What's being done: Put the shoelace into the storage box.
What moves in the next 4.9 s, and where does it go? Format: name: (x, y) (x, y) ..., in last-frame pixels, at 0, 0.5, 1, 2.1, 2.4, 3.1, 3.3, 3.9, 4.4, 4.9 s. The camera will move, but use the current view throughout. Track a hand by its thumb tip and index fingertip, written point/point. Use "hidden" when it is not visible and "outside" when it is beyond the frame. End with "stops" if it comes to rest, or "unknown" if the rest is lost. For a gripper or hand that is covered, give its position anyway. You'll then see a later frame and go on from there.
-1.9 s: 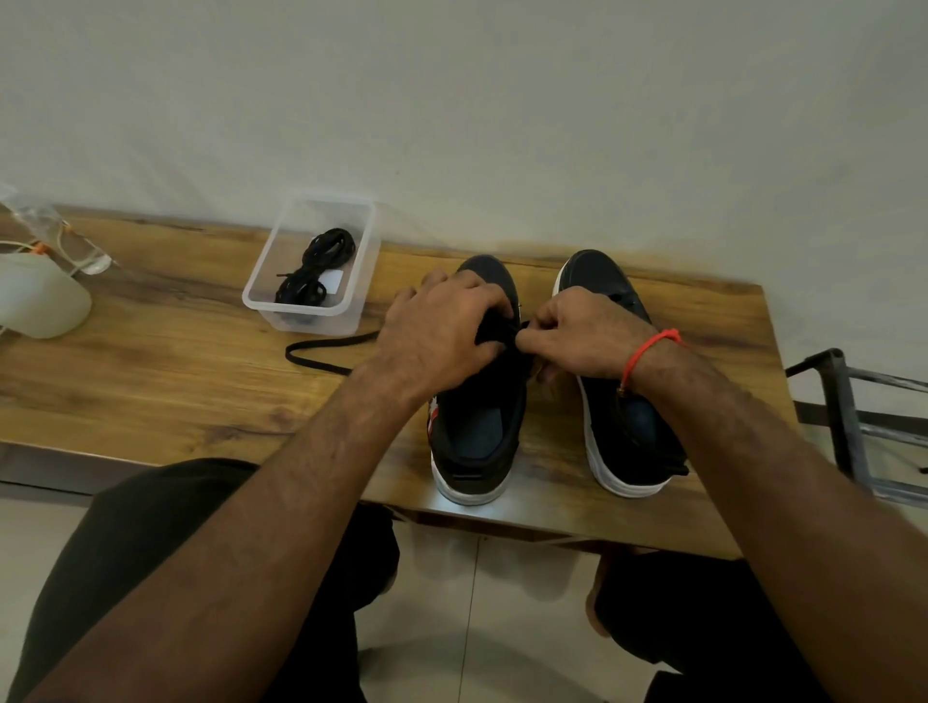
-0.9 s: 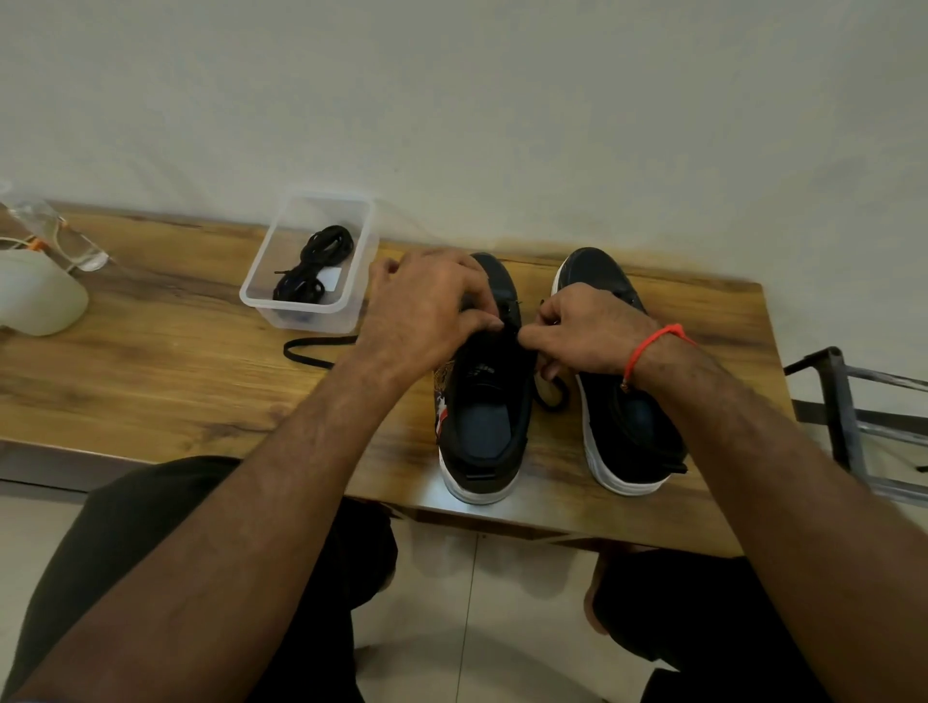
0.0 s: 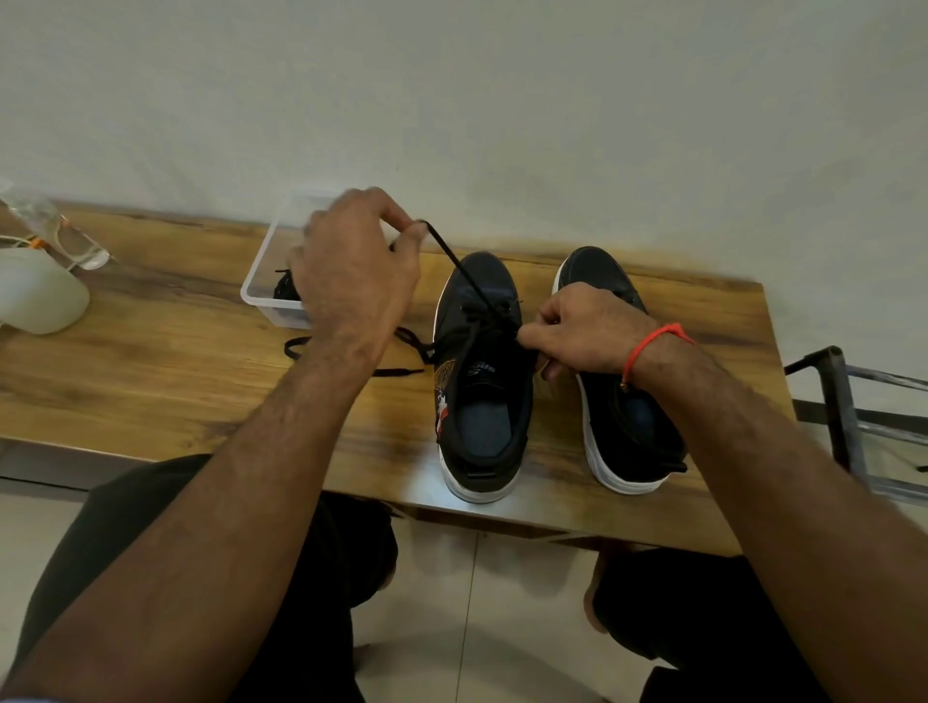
loose black shoelace: (458, 272) (323, 343) (458, 316) (395, 383) (397, 383) (395, 396) (479, 314) (404, 399) (522, 298) (402, 399)
left hand: (429, 218)/(411, 226) (505, 314)/(492, 304) (466, 287)/(448, 243) (467, 344)/(458, 284) stops
right hand: (512, 332)/(527, 355) (514, 333)/(530, 353) (513, 334)/(527, 333) (489, 303)/(480, 280) (486, 322)/(492, 317) (486, 331)/(481, 310) (501, 296)/(500, 298) (478, 338)/(487, 315) (575, 246)/(587, 254) (487, 336)/(493, 322)

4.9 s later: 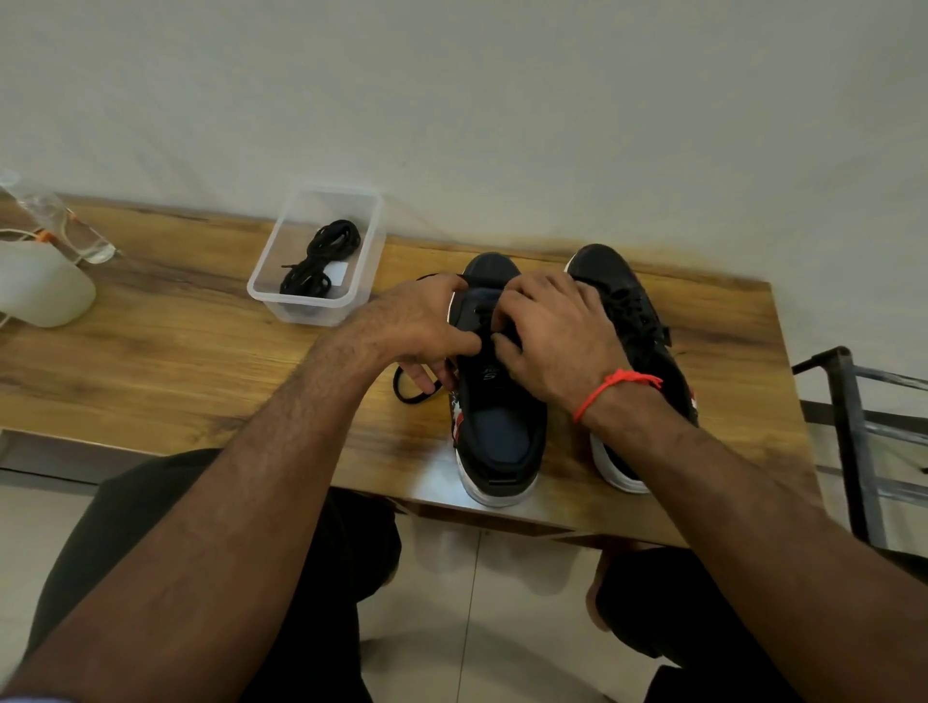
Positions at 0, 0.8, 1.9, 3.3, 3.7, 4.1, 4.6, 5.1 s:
loose black shoelace: (409, 396) (516, 298) (501, 303) (450, 307) (514, 315) (459, 311) (515, 316) (448, 319)
left hand: (475, 348)/(469, 280) (506, 308)/(502, 301) (475, 298)/(490, 287) (418, 263)/(411, 262) (516, 319)/(505, 300) (436, 221)/(426, 230) (517, 324)/(505, 311) (441, 260)/(444, 236)
right hand: (494, 333)/(500, 319) (510, 310)/(522, 275) (500, 320)/(522, 325) (545, 331)/(546, 351) (533, 336)/(528, 352) (540, 332)/(533, 348) (534, 334)/(525, 349) (532, 334)/(522, 350)

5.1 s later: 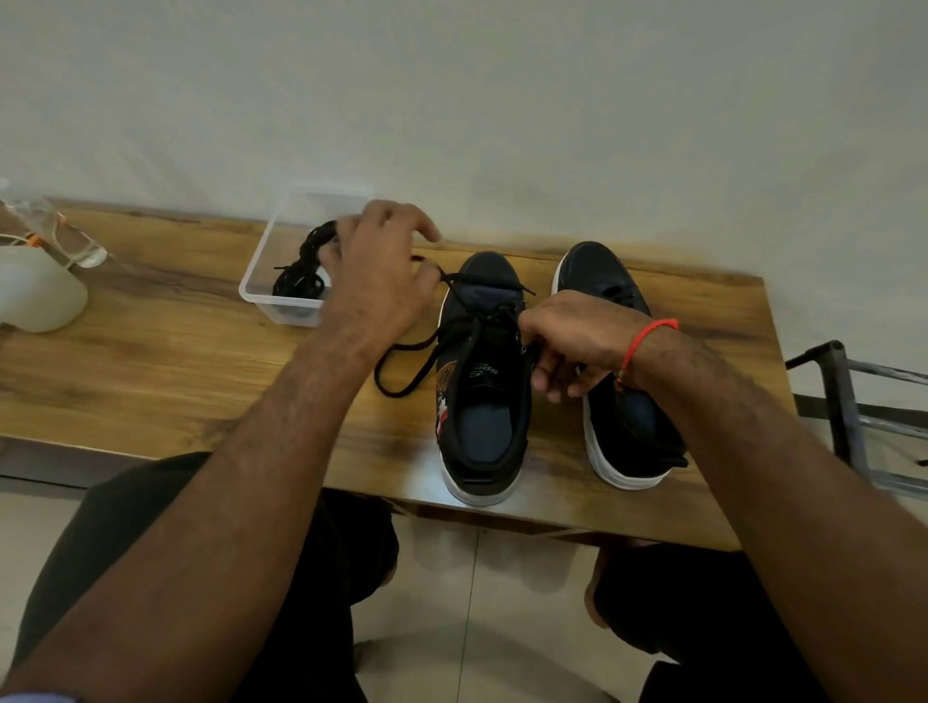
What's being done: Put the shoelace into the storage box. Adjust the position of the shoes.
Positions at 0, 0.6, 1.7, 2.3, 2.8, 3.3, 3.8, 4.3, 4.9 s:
loose black shoelace: (441, 319) (458, 279) (434, 335) (476, 316) (472, 322) (506, 294) (503, 311) (518, 306) (532, 253)
left hand: (432, 260)/(435, 236) (435, 223)/(425, 231) (454, 272)/(416, 230) (461, 317)/(464, 265) (459, 319)/(469, 260) (484, 317)/(493, 301) (480, 322)/(495, 310) (487, 258)/(482, 270) (499, 286)/(506, 287)
right hand: (524, 332)/(516, 348) (528, 331)/(519, 346) (522, 333)/(517, 350) (493, 329)/(481, 292) (478, 345)/(486, 322) (510, 277)/(521, 283) (512, 308)/(526, 331) (530, 276)/(537, 268) (515, 235)/(512, 242)

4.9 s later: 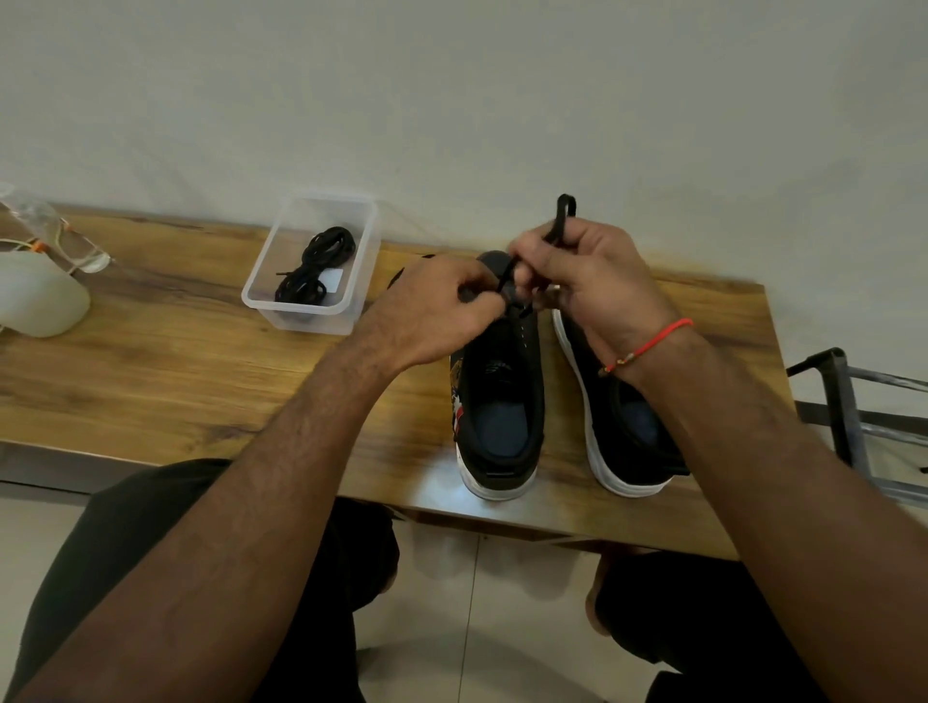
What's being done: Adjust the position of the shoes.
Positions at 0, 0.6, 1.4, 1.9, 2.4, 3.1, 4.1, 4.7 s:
black sneaker with white sole: (497, 380) (498, 380) (498, 379) (497, 379) (489, 387) (478, 391) stops
loose black shoelace: (534, 261) (508, 260) (510, 243) (519, 306) (532, 312) (497, 302) (499, 314) (476, 265)
left hand: (501, 293)/(508, 295) (495, 235)/(517, 225) (492, 221)/(494, 215) (487, 316)/(494, 275) (446, 328)/(470, 276) (471, 274)/(464, 274) (496, 317)/(488, 316) (461, 248)/(447, 234)
right hand: (517, 243)/(514, 250) (483, 301)/(476, 302) (499, 268)/(497, 290) (539, 267)/(536, 251) (533, 336)/(535, 295) (517, 342)/(518, 313) (508, 325)/(509, 288) (510, 296)/(509, 303)

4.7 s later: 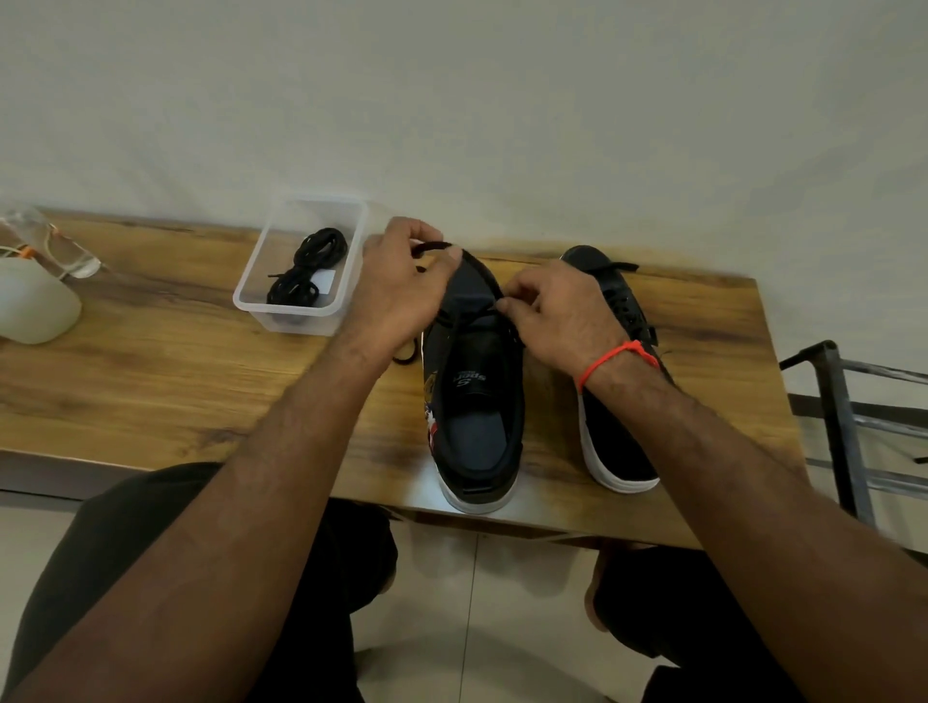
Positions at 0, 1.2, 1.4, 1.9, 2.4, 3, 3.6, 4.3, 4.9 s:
loose black shoelace: (467, 264) (414, 272) (440, 256) (458, 242) (467, 263) (448, 266) (419, 308) (388, 280) (397, 274)
left hand: (451, 247)/(437, 233) (339, 202)/(353, 209) (383, 209)/(399, 216) (401, 194)/(414, 203) (448, 266)/(475, 264) (442, 256)/(452, 251) (393, 301)/(382, 291) (458, 323)/(456, 275) (459, 326)/(463, 286)
right hand: (501, 294)/(501, 301) (512, 324)/(496, 282) (476, 323)/(475, 313) (471, 325)/(478, 281) (488, 256)/(483, 265) (481, 327)/(496, 262) (498, 320)/(491, 288) (487, 319)/(486, 317) (468, 329)/(475, 311)

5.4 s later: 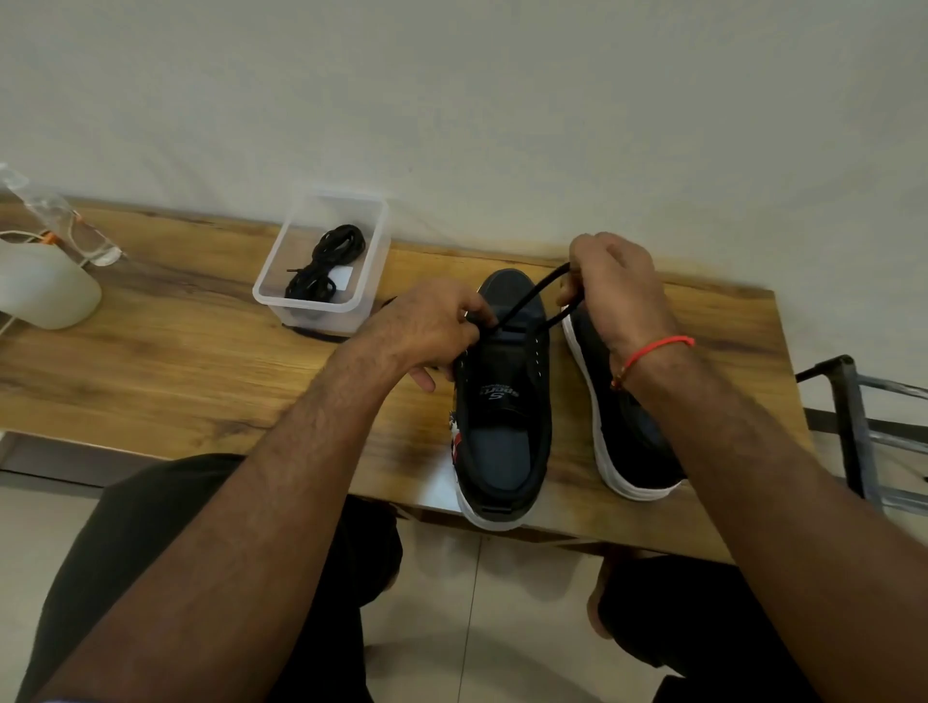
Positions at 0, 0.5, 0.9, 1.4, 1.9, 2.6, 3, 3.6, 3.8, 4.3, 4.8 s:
black sneaker with white sole: (502, 400) (504, 402) (502, 401) (504, 393) (504, 391) (514, 380) (506, 391) (502, 390) (508, 391) (502, 392) (500, 391)
loose black shoelace: (534, 291) (514, 332) (493, 323) (516, 293) (547, 275) (528, 260) (541, 274) (514, 287) (538, 270) (581, 250) (571, 304)
left hand: (474, 327)/(499, 315) (510, 328)/(495, 314) (474, 340)/(486, 296) (502, 281)/(505, 286) (484, 328)/(492, 288) (518, 250)/(527, 241) (509, 336)/(514, 279) (505, 277)/(506, 274) (534, 258)/(537, 247) (525, 322)/(529, 290) (479, 322)/(505, 298)
right hand: (574, 246)/(572, 273) (495, 345)/(508, 326) (488, 328)/(482, 323) (499, 325)/(511, 282) (515, 296)/(514, 305) (518, 287)/(515, 259) (519, 295)/(514, 292) (557, 284)/(533, 237) (520, 279)/(515, 286) (568, 218)/(564, 225) (631, 245)/(597, 187)

